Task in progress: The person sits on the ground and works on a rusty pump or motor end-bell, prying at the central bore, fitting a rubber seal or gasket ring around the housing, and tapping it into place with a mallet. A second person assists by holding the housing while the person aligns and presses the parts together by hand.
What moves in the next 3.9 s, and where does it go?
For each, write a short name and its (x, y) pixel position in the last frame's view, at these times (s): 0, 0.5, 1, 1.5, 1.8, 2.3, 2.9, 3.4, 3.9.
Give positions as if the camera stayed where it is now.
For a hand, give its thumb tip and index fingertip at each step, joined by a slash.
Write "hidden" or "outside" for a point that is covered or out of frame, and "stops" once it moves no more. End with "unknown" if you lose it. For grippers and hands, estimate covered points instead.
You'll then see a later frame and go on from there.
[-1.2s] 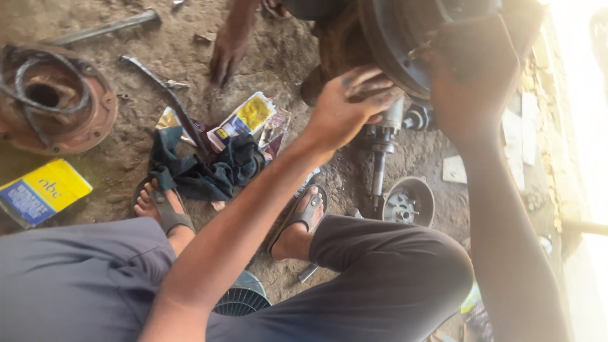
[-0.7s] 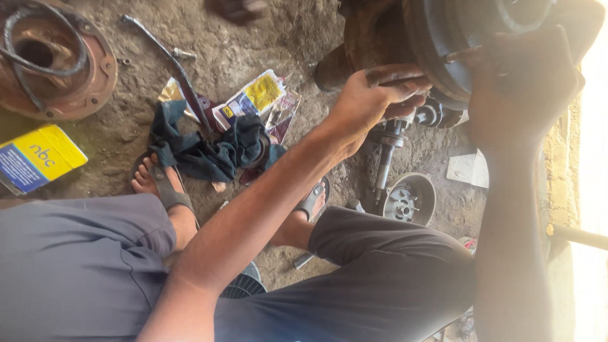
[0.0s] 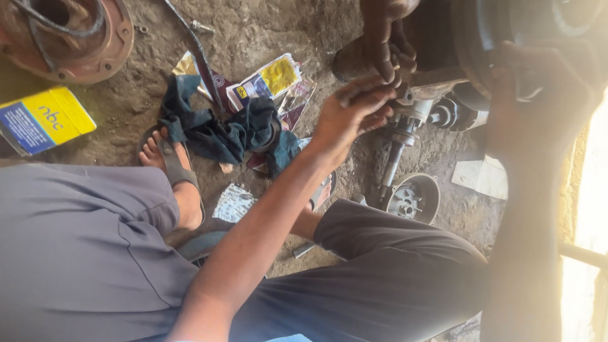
rusty metal motor housing with round end flange: (470, 48) (475, 54) (477, 36) (466, 55) (462, 51) (431, 52) (435, 58) (443, 59) (445, 54)
left hand: (389, 92)/(394, 73) (371, 93)/(376, 67) (391, 117)/(402, 99) (407, 109)/(414, 97) (420, 104)/(428, 90) (420, 73)/(419, 62) (417, 69)/(417, 50) (429, 72)/(423, 45) (431, 70)/(427, 50)
right hand: (510, 87)/(508, 68) (402, 85)/(396, 56) (427, 94)/(434, 76) (426, 108)/(423, 91) (450, 109)/(444, 97) (469, 81)/(456, 58) (479, 75)/(464, 55) (483, 82)/(475, 57) (479, 81)/(482, 53)

